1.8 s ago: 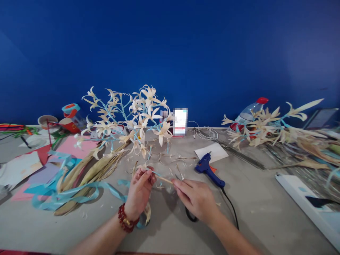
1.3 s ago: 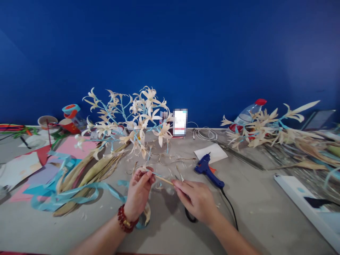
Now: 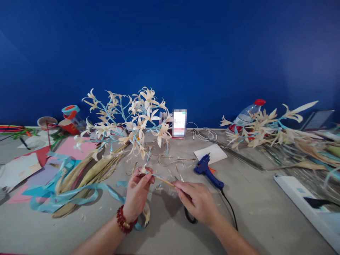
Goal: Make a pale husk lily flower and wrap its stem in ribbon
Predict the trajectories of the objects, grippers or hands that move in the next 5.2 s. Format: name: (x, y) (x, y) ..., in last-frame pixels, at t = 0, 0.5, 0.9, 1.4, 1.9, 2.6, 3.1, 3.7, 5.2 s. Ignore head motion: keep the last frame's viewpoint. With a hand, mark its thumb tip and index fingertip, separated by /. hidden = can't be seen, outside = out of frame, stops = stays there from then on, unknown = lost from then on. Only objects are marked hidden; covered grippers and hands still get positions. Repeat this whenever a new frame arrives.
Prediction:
small pale husk lily flower: (144, 171) (145, 171) (145, 172) (145, 172) (147, 170) (144, 167) (151, 173) (161, 180) (155, 166)
thin wooden stick: (168, 183) (169, 185) (169, 185) (169, 184) (169, 185) (170, 213) (188, 179) (209, 200) (209, 200)
left hand: (150, 174)/(148, 174) (151, 175)/(148, 175) (151, 175)/(149, 175) (152, 175)/(149, 175) (152, 176)/(150, 175) (148, 171)/(146, 169) (155, 178)/(153, 178) (165, 187)/(165, 186) (159, 173)/(157, 175)
right hand: (179, 189)/(172, 186) (179, 191)/(172, 187) (180, 190)/(173, 188) (178, 189)/(173, 189) (178, 188)/(175, 195) (181, 214)/(177, 218) (184, 181)/(184, 177) (169, 193)/(169, 196) (180, 182)/(180, 185)

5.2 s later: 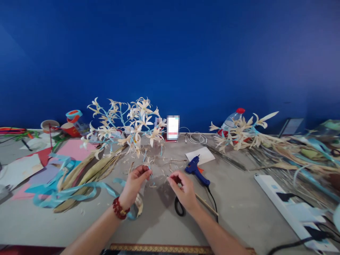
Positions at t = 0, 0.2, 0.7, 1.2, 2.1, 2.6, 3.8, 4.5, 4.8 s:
small pale husk lily flower: (148, 164) (148, 163) (150, 163) (150, 157) (149, 153) (146, 157) stops
left hand: (152, 170)/(150, 172) (149, 171)/(147, 172) (145, 167)/(146, 169) (146, 166)/(147, 164) (149, 160)/(150, 158) (176, 192)/(178, 187) (145, 164)/(149, 163) (159, 173)/(163, 173) (155, 169)/(154, 176)
right hand: (170, 178)/(170, 181) (171, 177)/(171, 180) (172, 176)/(171, 179) (170, 176)/(171, 180) (171, 179)/(172, 182) (191, 171)/(193, 187) (202, 165)/(182, 157) (183, 197)/(164, 163) (191, 198)/(176, 165)

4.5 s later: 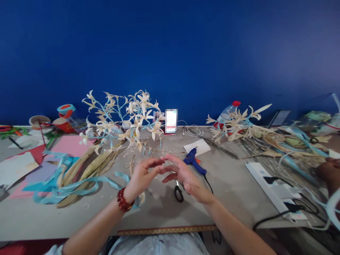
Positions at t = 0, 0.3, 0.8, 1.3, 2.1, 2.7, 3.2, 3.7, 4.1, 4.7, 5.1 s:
left hand: (162, 165)/(165, 165) (157, 162)/(157, 168) (152, 160)/(165, 164) (138, 161)/(162, 161) (152, 172)/(155, 167) (162, 170)/(161, 170) (146, 164)/(145, 163) (170, 179)/(172, 172) (153, 163)/(165, 165) (155, 170)/(164, 164) (156, 179)/(160, 176)
right hand: (188, 185)/(167, 156) (195, 186)/(179, 157) (158, 179)/(160, 163) (167, 184)/(163, 171) (171, 166)/(171, 166) (189, 157)/(185, 154) (170, 181)/(165, 168) (212, 152)/(196, 153) (168, 185)/(165, 167) (155, 183)/(152, 178) (185, 163)/(185, 166)

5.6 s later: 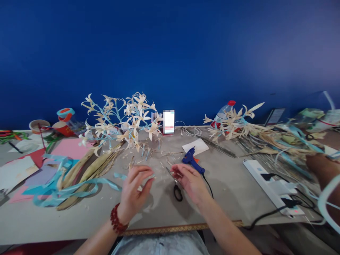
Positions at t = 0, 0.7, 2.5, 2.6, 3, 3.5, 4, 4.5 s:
long light blue ribbon: (105, 181) (105, 181) (105, 181) (105, 181) (105, 181) (105, 181) (124, 186) (147, 198)
curved pale corn husk piece: (131, 164) (131, 164) (131, 164) (131, 164) (133, 181) (121, 167) (129, 173) (129, 173)
left hand: (150, 179)/(154, 173) (164, 177)/(168, 178) unknown
right hand: (179, 165)/(175, 166) (172, 178)/(164, 178) (172, 180)/(168, 181) (169, 183)/(165, 184) (170, 191)/(167, 191) (170, 190)/(166, 190) (165, 191)/(162, 193) (153, 201)/(151, 197)

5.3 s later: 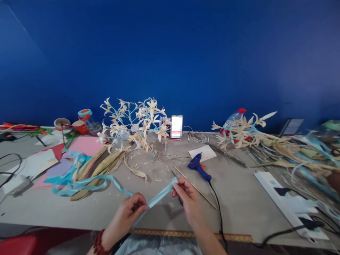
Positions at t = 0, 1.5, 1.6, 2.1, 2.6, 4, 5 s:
long light blue ribbon: (157, 198) (136, 184) stops
curved pale corn husk piece: (136, 172) (136, 172) (136, 172) (136, 168) (147, 177) (157, 188) (154, 192)
left hand: (147, 204)/(144, 209) (117, 165)/(116, 164) (121, 165)/(119, 162) (141, 176)/(141, 173) (149, 195)/(149, 191) (162, 195)/(162, 196) (151, 201)/(147, 208)
right hand: (175, 184)/(175, 187) (174, 191)/(171, 192) (173, 191)/(171, 192) (173, 191)/(170, 192) (153, 187)/(151, 188) (159, 194)/(162, 196) (205, 172)/(205, 173)

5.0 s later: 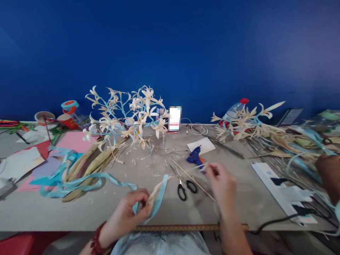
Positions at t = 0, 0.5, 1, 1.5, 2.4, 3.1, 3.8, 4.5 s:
thin wooden stick: (193, 180) (193, 180) (193, 180) (188, 175) (194, 168) (168, 183) (171, 185) (168, 189)
curved pale corn husk piece: (153, 197) (114, 162) stops
narrow pale husk strip: (197, 167) (196, 167) (187, 168) (173, 159) (175, 162) (180, 170) (171, 192) (171, 196)
left hand: (150, 203)/(146, 210) (143, 177)/(144, 173) (172, 191)/(171, 196) (164, 184)/(169, 185) (165, 185)/(167, 191) (169, 189)/(170, 197) (168, 192)/(167, 200) (169, 197)/(169, 206)
right hand: (205, 169)/(205, 169) (189, 175)/(190, 182) (178, 179)/(179, 186) (191, 176)/(190, 177) (198, 173)/(196, 175) (171, 187)/(173, 199) (176, 188)/(178, 204) (173, 191)/(177, 209)

